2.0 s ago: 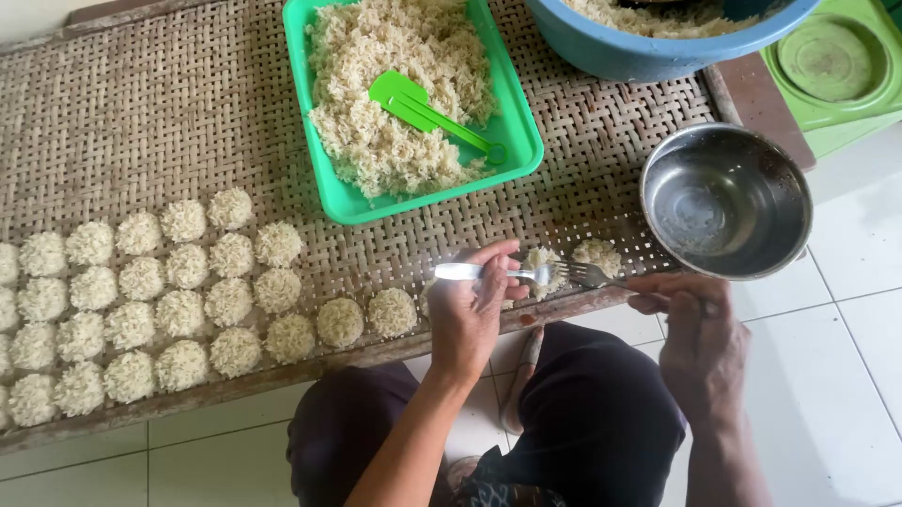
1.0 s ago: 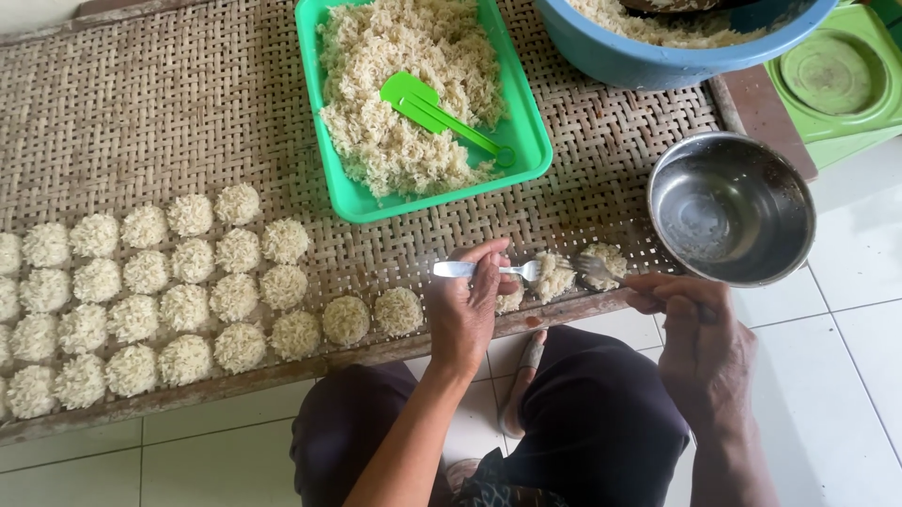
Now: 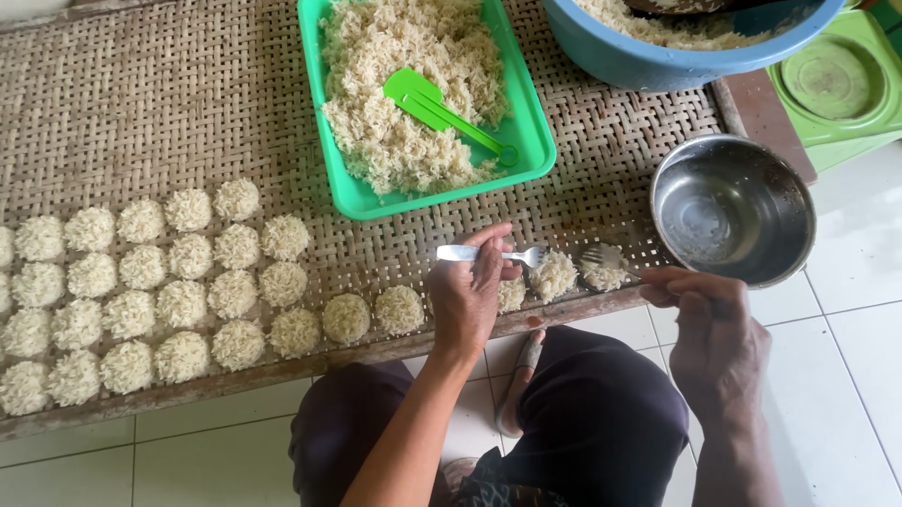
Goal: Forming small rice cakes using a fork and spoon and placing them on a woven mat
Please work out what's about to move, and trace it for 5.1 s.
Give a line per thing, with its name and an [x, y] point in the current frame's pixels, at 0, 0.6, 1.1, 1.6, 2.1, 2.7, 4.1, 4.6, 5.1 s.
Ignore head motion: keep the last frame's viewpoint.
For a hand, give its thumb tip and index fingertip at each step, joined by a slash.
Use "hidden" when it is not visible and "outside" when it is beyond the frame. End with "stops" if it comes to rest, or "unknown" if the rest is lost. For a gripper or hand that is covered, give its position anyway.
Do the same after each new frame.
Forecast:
shiny silver fork: [493, 255] [506, 257] [467, 274] [483, 267] [489, 260] [476, 278] [489, 290] [492, 288] [484, 284]
dark metal fork: [634, 273] [632, 280] [624, 260] [604, 273] [597, 276] [596, 291] [624, 302] [621, 292] [600, 291]
left hand: [502, 243]/[509, 229] [513, 247]/[521, 232] [473, 266]/[480, 247] [486, 257]/[495, 241] [487, 249]/[498, 233] [478, 269]/[492, 253] [498, 281]/[507, 262] [498, 280]/[504, 260] [490, 274]/[495, 256]
right hand: [692, 292]/[686, 284] [690, 298]/[682, 289] [659, 264]/[655, 263] [655, 285]/[649, 280] [633, 289]/[628, 284] [653, 304]/[646, 302] [679, 317]/[670, 310] [677, 316]/[672, 306] [636, 311]/[629, 309]

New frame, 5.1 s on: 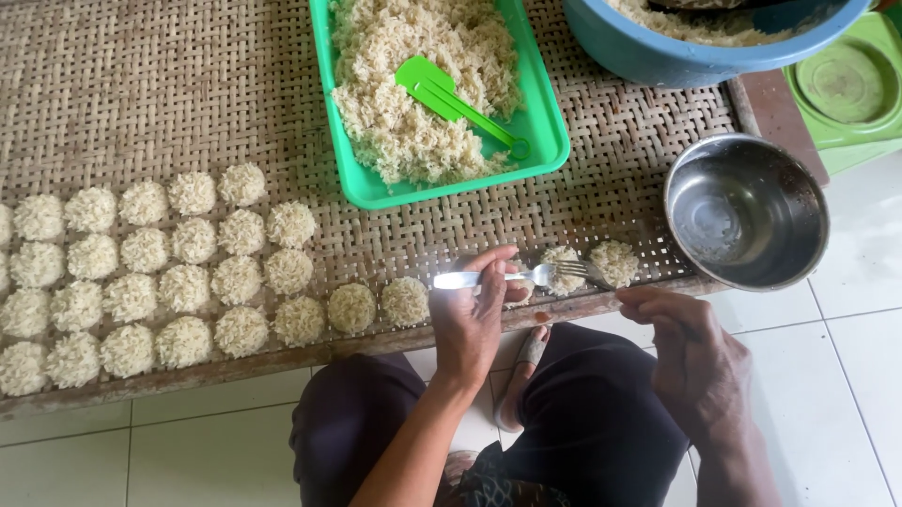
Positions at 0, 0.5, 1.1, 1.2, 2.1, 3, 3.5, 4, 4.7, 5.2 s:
shiny silver fork: [500, 277] [491, 270] [496, 269] [493, 266] [451, 259] [475, 268] [494, 269] [495, 275] [501, 275] [498, 262]
dark metal fork: [620, 289] [619, 272] [605, 285] [608, 283] [568, 255] [638, 268] [621, 275] [628, 286] [621, 294] [615, 281]
left hand: [508, 267]/[513, 249] [498, 259]/[506, 245] [500, 257]/[508, 242] [496, 258]/[503, 242] [461, 250]/[467, 231] [485, 260]/[490, 240] [498, 256]/[508, 244] [501, 265]/[510, 250] [511, 264]/[517, 247] [504, 253]/[511, 234]
right hand: [656, 312]/[650, 309] [662, 284]/[655, 278] [650, 299]/[644, 296] [651, 297]/[648, 293] [590, 232]/[600, 232] [688, 261]/[684, 262] [670, 276]/[662, 275] [681, 284]/[676, 285] [659, 303]/[649, 300] [658, 290]/[654, 284]

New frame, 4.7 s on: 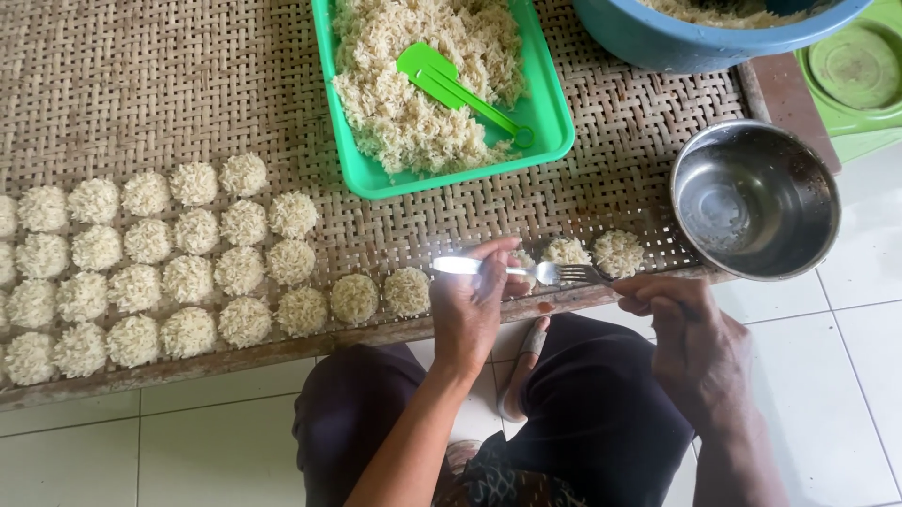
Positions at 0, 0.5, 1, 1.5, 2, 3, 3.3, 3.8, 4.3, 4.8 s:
shiny silver fork: [500, 269] [497, 255] [515, 263] [513, 261] [498, 261] [480, 274] [493, 279] [496, 270] [509, 273] [517, 266]
dark metal fork: [620, 286] [614, 273] [644, 285] [645, 273] [645, 275] [611, 294] [616, 283] [616, 275] [621, 293] [638, 290]
left hand: [510, 257]/[515, 241] [503, 246]/[509, 227] [531, 257]/[534, 235] [527, 250]/[535, 238] [514, 251]/[518, 231] [491, 263]/[496, 247] [504, 269]/[508, 252] [508, 261]/[512, 243] [521, 262]/[529, 248] [532, 254]/[540, 242]
right hand: [659, 294]/[649, 291] [657, 281]/[653, 275] [690, 297]/[680, 292] [679, 283]/[677, 281] [701, 288]/[693, 284] [657, 307]/[655, 310] [684, 304]/[674, 302] [667, 290]/[659, 287] [668, 308]/[664, 305] [699, 302]/[694, 299]

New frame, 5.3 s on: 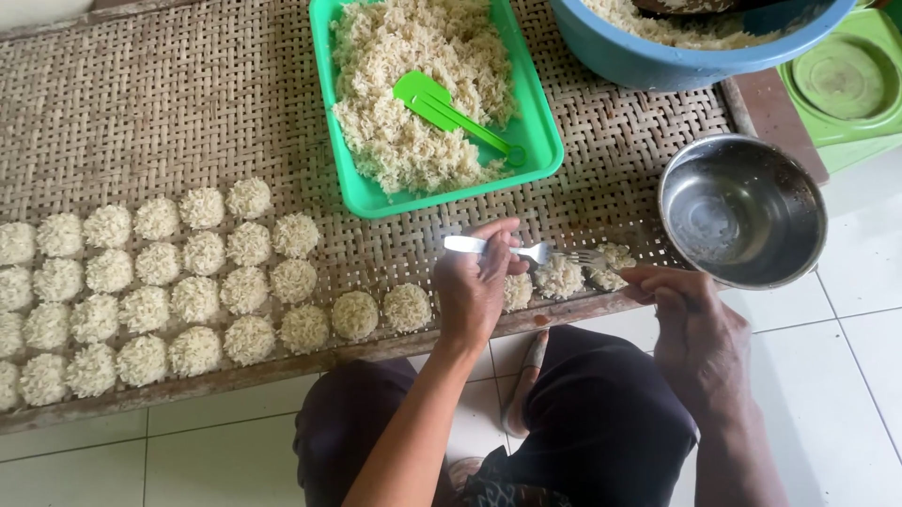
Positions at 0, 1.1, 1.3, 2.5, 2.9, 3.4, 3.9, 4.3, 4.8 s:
shiny silver fork: [500, 249] [506, 241] [504, 242] [640, 260] [675, 229] [694, 194] [727, 162] [742, 122] [756, 98]
dark metal fork: [623, 276] [620, 261] [633, 259] [684, 280] [719, 241] hidden hidden hidden hidden
stainless steel bowl: [743, 211] [743, 211] [743, 211] [743, 211] [733, 220] [735, 186] [743, 157] [733, 159] [733, 159]
left hand: [507, 236]/[515, 223] [516, 230]/[525, 216] [516, 228]/[526, 219] [674, 270]/[676, 272] [709, 230]/[721, 222] [730, 194]/[743, 187] [765, 164]/[777, 159] [772, 99]/[781, 103] [790, 92]/[801, 91]
right hand: [662, 288]/[656, 282] [658, 266]/[652, 265] [689, 263]/[685, 262] [703, 296]/[726, 267] [749, 304]/[754, 283] [770, 262]/[773, 250] [786, 238]/[789, 215] [758, 192]/[742, 190] [767, 171]/[752, 159]

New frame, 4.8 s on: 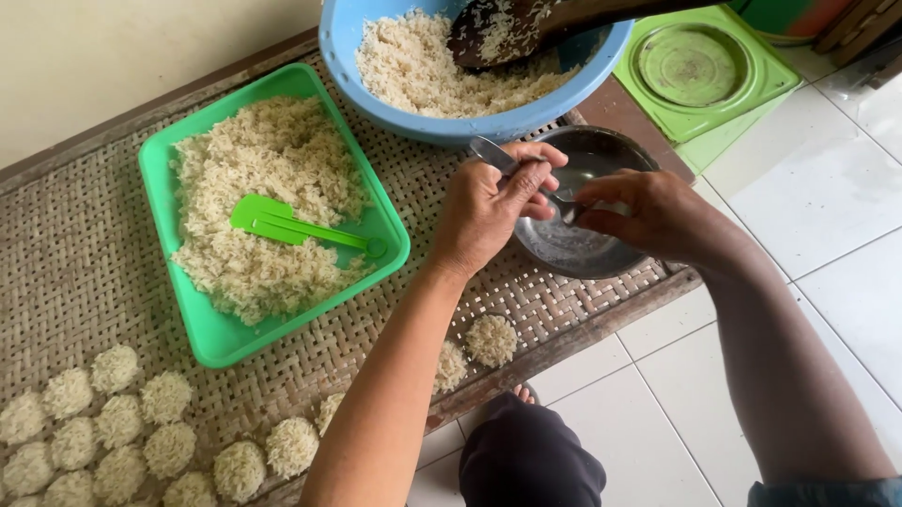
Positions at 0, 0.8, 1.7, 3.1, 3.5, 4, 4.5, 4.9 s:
shiny silver fork: [524, 179] [438, 245] [98, 408] [115, 392] [197, 374] [214, 366] [353, 286] [427, 181]
dark metal fork: hidden [440, 217] [96, 383] [122, 365] [198, 350] [213, 342] [332, 248] [403, 132]
metal ring mold: hidden hidden hidden [514, 304] [523, 305] [507, 310] [533, 323] [533, 323]
left hand: [547, 169]/[562, 162] [446, 229]/[472, 213] [80, 401]/[117, 360] [104, 382]/[133, 348] [195, 365]/[221, 337] [211, 358]/[236, 330] [350, 266]/[371, 252] [420, 158]/[432, 155]
right hand: [588, 219]/[576, 206] [592, 178]/[595, 155] [429, 396]/[388, 338] [509, 335]/[489, 281] [513, 329]/[504, 280] [500, 333]/[484, 289] [488, 236]/[480, 232] [497, 135]/[475, 116]

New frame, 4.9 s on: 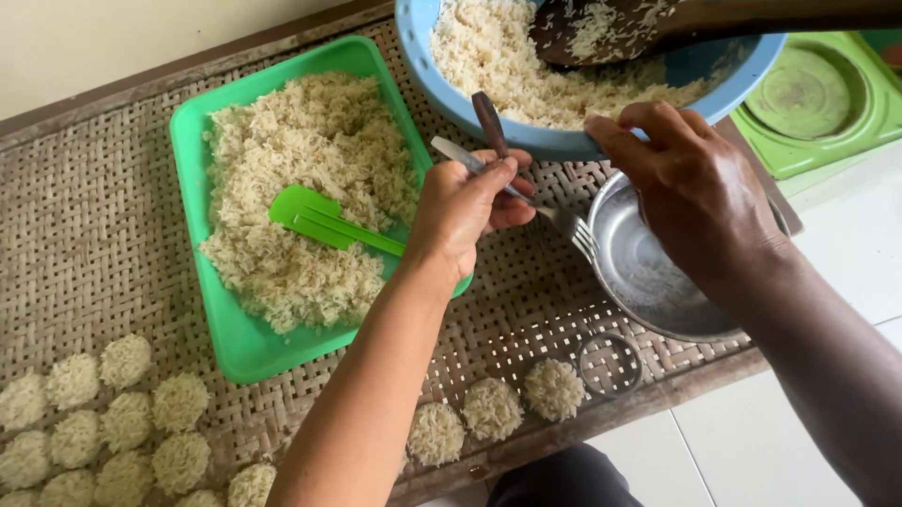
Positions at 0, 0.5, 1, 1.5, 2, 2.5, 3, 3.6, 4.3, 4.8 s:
shiny silver fork: [514, 194] [504, 183] [532, 217] [518, 209] [517, 208] [511, 242] [426, 380] [393, 404] [416, 401] [414, 398]
dark metal fork: [495, 134] [493, 148] [530, 168] [510, 157] [512, 156] [517, 193] [423, 340] [380, 365] [411, 370] [410, 367]
stainless steel bowl: [682, 253] [682, 253] [686, 255] [641, 214] [619, 197] [606, 198] stops
blue plastic basin of rice: [589, 59] [532, 53] [537, 67] stops
metal ring mold: [609, 363] [609, 363] [609, 363] [609, 363] [609, 363] [609, 363] [605, 368] [555, 391] [656, 354] [649, 383]
left hand: [512, 167]/[523, 163] [501, 156]/[514, 152] [539, 194]/[550, 189] [522, 184]/[534, 180] [524, 184]/[533, 176] [526, 224]/[537, 212] [434, 360]/[454, 335] [389, 383]/[414, 359] [417, 381]/[441, 364] [416, 378]/[440, 365]
right hand: [618, 151]/[591, 125] [626, 106]/[595, 44] [780, 270]/[787, 221] [735, 222]/[731, 180] [709, 190]/[703, 154] [673, 293]/[664, 289] [541, 427]/[528, 362] [556, 410]/[541, 345] [639, 354]/[645, 289] [653, 363]/[650, 303]

